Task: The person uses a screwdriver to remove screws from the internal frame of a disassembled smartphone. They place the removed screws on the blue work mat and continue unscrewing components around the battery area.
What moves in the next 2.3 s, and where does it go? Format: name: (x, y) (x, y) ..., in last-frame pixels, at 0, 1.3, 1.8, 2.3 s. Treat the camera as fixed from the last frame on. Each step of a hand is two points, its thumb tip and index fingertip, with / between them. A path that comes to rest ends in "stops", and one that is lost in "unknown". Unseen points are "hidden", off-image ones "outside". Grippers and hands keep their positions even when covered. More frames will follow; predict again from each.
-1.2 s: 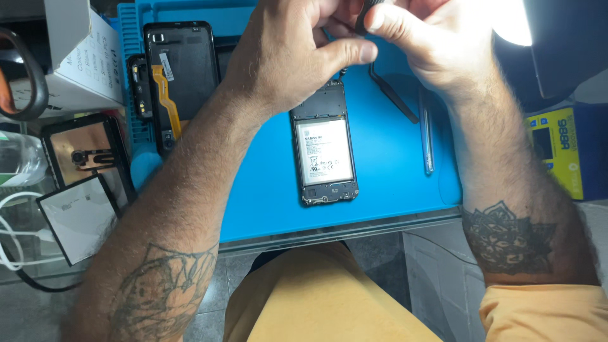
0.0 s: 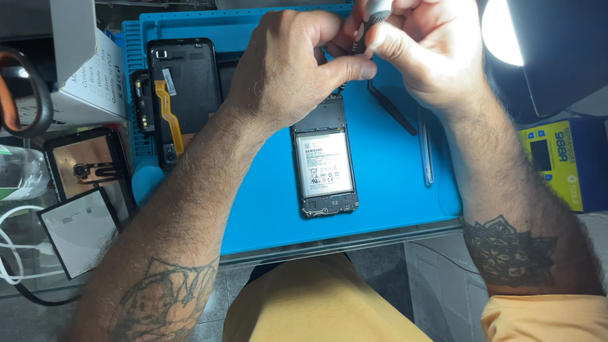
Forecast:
left hand: (376, 75)/(361, 62) (376, 79)/(342, 80) (373, 80)/(357, 75) (375, 80)/(345, 80)
right hand: (374, 40)/(379, 45) (362, 47)/(363, 47) (356, 57)/(368, 34) (368, 48)/(358, 34)

